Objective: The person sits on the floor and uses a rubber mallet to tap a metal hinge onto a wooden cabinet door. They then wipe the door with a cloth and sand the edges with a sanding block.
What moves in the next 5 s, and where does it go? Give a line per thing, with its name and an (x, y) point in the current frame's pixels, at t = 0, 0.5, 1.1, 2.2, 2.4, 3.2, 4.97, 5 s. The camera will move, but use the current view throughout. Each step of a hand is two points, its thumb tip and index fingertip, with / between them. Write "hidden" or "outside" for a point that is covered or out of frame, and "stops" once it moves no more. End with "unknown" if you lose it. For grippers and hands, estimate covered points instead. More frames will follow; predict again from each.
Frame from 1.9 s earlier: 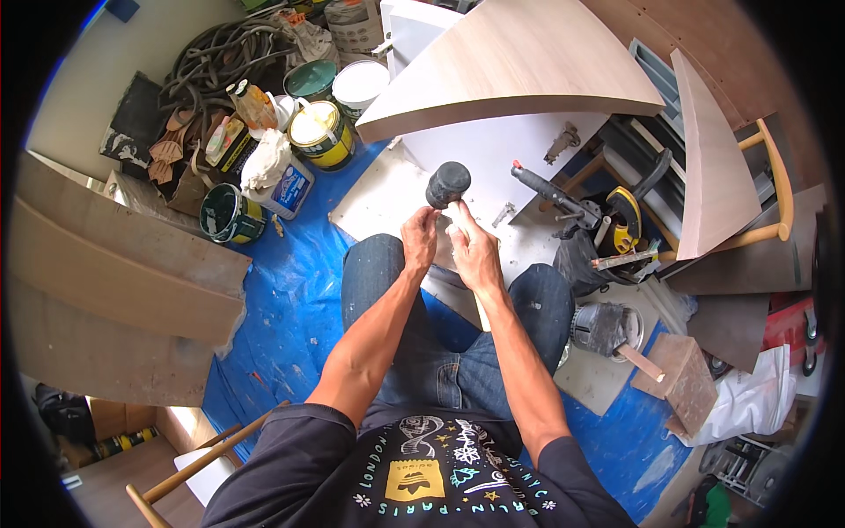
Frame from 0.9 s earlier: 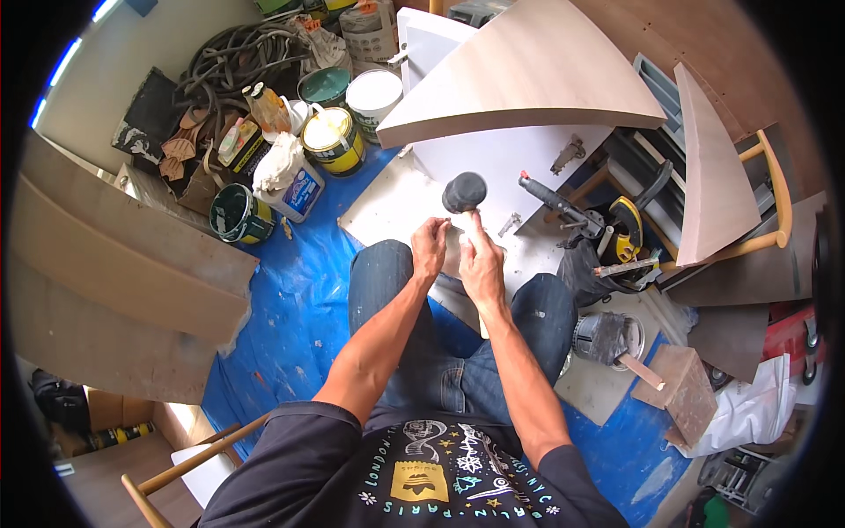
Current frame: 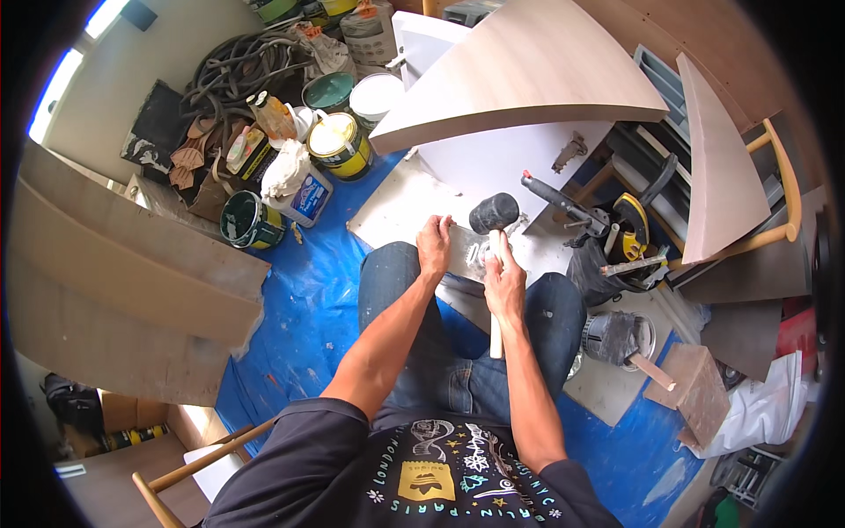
black rubber mallet with wooden handle: (494, 223) (519, 241) (541, 305) (520, 286) (527, 290) (529, 286) (539, 287) (541, 288)
left hand: (447, 217)/(448, 224) (454, 219)/(452, 217) (496, 286)/(497, 282) (496, 292)/(495, 270) (490, 281)/(492, 277) (492, 289)/(494, 283) stops
right hand: (490, 255)/(503, 229) (514, 278)/(525, 254) (533, 338)/(543, 318) (510, 320)/(525, 299) (515, 320)/(529, 301) (516, 317)/(528, 298) (528, 321)/(540, 299) (530, 321)/(542, 300)

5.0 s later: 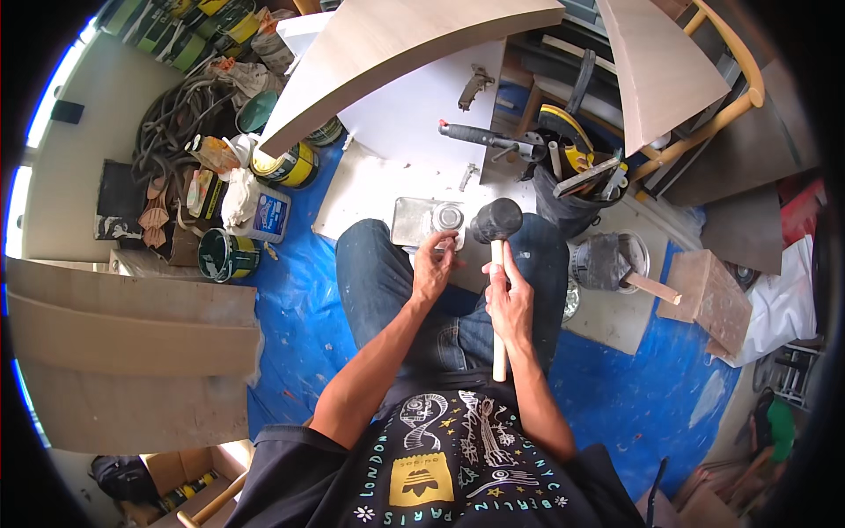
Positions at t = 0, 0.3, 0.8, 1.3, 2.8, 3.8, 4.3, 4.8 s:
black rubber mallet with wooden handle: (496, 231) (501, 238) (492, 236) (473, 238) (484, 236) (418, 187) (403, 172) (412, 168)
left hand: (454, 245)/(454, 236) (456, 246)/(456, 237) (456, 250)/(457, 242) (455, 255)/(444, 236) (395, 189)/(391, 184) (398, 190)/(397, 182) (398, 191)/(382, 186) (398, 190)/(382, 187)
right hand: (494, 268)/(503, 244) (500, 271)/(508, 249) (491, 272)/(499, 248) (474, 275)/(484, 252) (487, 273)/(494, 245) (429, 220)/(431, 193) (413, 201)/(417, 180) (419, 199)/(424, 176)

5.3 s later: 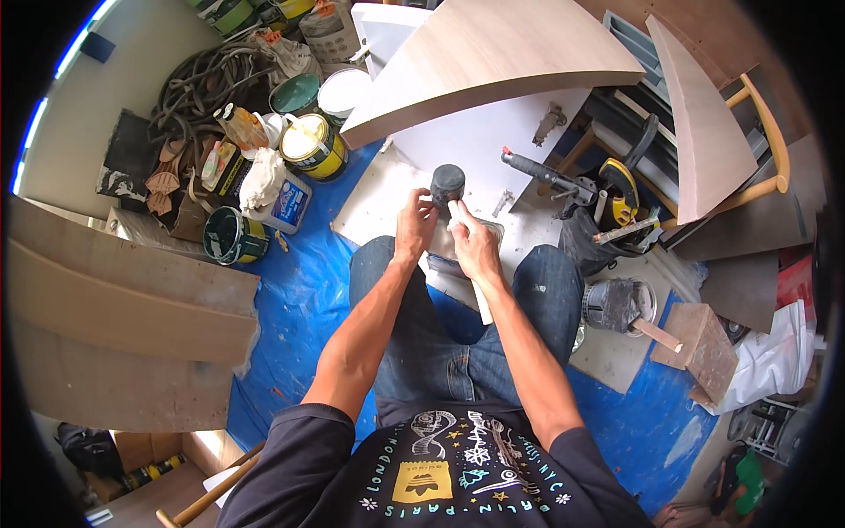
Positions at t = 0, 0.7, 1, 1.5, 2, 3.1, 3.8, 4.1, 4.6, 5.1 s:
black rubber mallet with wooden handle: (450, 193) (457, 193) (457, 192) (466, 191) (493, 227) (505, 235) (512, 254) (540, 283) (639, 316) (729, 352)
left hand: (438, 209)/(426, 193) (442, 210)/(428, 193) (441, 211)/(427, 193) (438, 216)/(428, 200) (441, 210)/(439, 210) (438, 207)/(438, 206) (393, 192)/(401, 193) (400, 194)/(406, 202) (394, 186)/(402, 196) (420, 199)/(416, 208)
right hand: (459, 225)/(461, 201) (462, 221)/(463, 197) (460, 219)/(463, 192) (469, 225)/(473, 197) (491, 257)/(499, 234) (501, 265)/(509, 244) (515, 285)/(518, 265) (541, 313)/(543, 291) (616, 347)/(619, 330) (718, 318)/(722, 304)

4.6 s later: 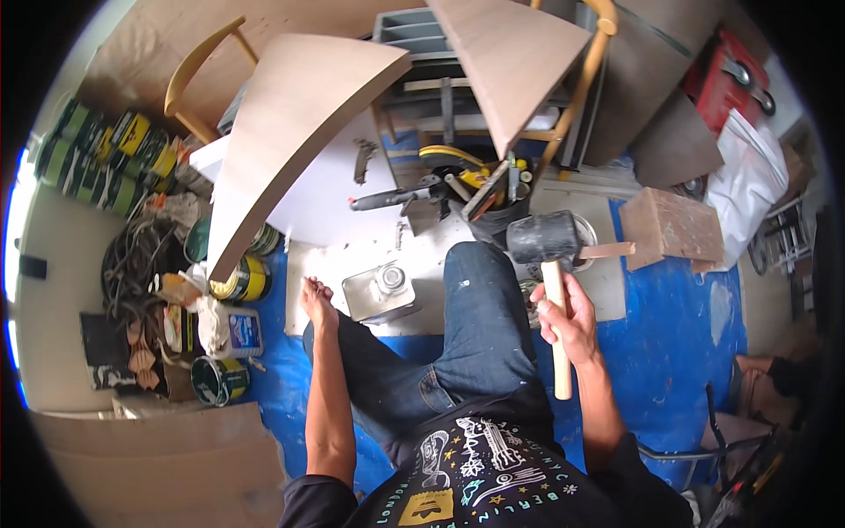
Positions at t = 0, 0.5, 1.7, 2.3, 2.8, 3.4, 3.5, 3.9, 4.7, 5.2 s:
black rubber mallet with wooden handle: (548, 257) (652, 228) (463, 210) (413, 133) (416, 137) (425, 144) (435, 138) (482, 154) hidden hidden
left hand: (302, 277)/(313, 281) (330, 274)/(332, 282) (353, 258)/(354, 256) (379, 187)/(384, 189) (384, 186)/(392, 189) (405, 205)/(411, 208) (418, 211)/(425, 212) (454, 211)/(459, 210) (444, 174)/(437, 171) (292, 342)/(295, 339)
right hand: (540, 300)/(538, 282) (614, 207)/(609, 191) (458, 207)/(440, 195) (406, 157)/(409, 148) (423, 151)/(416, 104) (419, 155)/(438, 115) (427, 151)/(449, 112) (480, 154)/(487, 133) (511, 136)/(510, 137) (492, 248)/(487, 240)

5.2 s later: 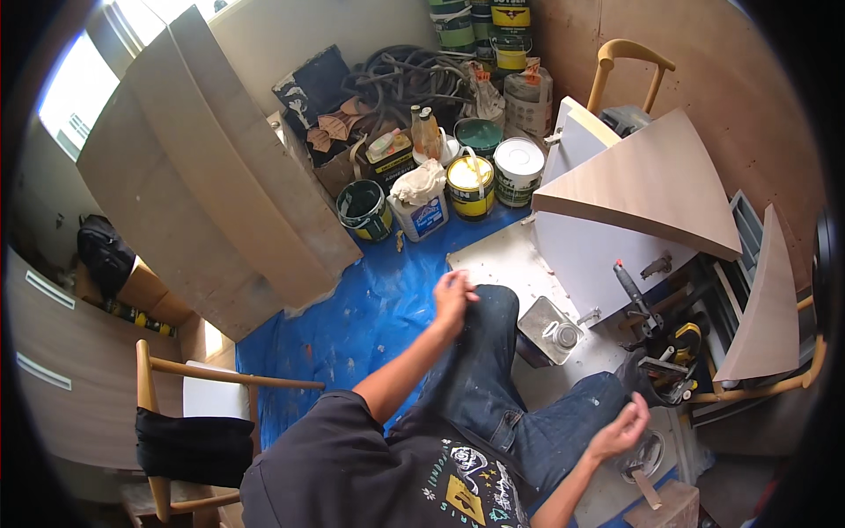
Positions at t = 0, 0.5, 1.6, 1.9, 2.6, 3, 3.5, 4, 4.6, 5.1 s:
rectangular metal solvent can: (549, 331) (549, 331) (549, 331) (549, 331) (549, 331) (549, 331) (549, 331) (549, 329) (529, 303) (505, 287)
crumpled white cloth: (419, 183) (419, 183) (419, 183) (419, 184) (454, 169) (554, 304) (591, 344) (559, 376) (545, 367) (535, 343)
left hand: (467, 276)/(468, 276) (420, 288)/(420, 289) (385, 158)/(383, 163) (411, 204)/(388, 203) (423, 177)/(434, 177) (520, 307)/(525, 309) (579, 352)/(577, 340) (553, 350)/(547, 329) (541, 310)/(522, 297) (498, 303)/(496, 283)
right hand: (634, 406)/(637, 397) (537, 352)/(576, 319) (534, 356)/(576, 325) (535, 359)/(576, 326) (537, 342)/(573, 323) (580, 313)/(573, 307) (604, 341)/(608, 329) (578, 357)/(586, 357) (568, 352)/(570, 352) (546, 321)/(553, 315)

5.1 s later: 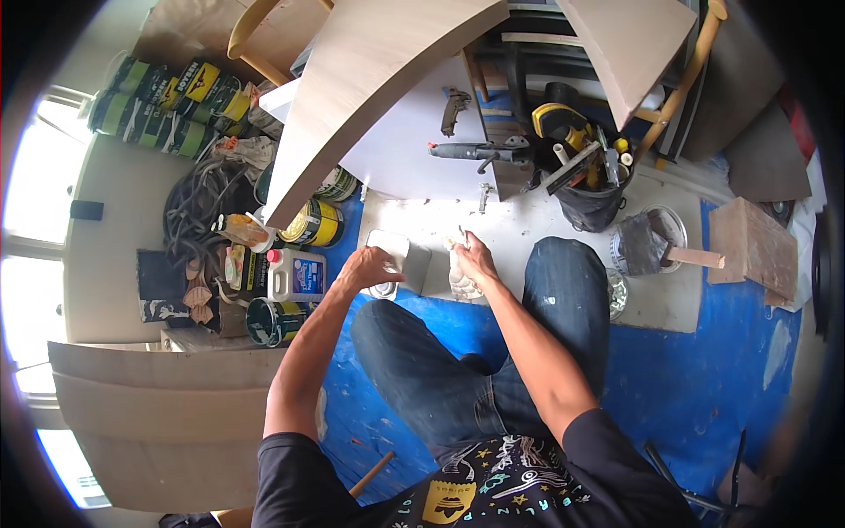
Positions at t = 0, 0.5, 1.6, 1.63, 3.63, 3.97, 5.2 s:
rectangular metal solvent can: (395, 263) (411, 240) (436, 224) (437, 223) (389, 246) (374, 251) (374, 251)
crumpled white cloth: (462, 272) (446, 254) (472, 252) (472, 251) (468, 220) (484, 41) (533, 36)
left hand: (403, 280)/(388, 267) (424, 268)/(412, 251) (446, 256)/(440, 233) (446, 256)/(440, 233) (388, 264)/(384, 244) (341, 192)/(336, 187) (350, 69)/(336, 88)
right hand: (455, 244)/(457, 231) (456, 224)/(446, 224) (490, 226)/(475, 232) (490, 227)/(476, 232) (459, 189)/(455, 182) (461, 50)/(448, 26) (526, 13)/outside

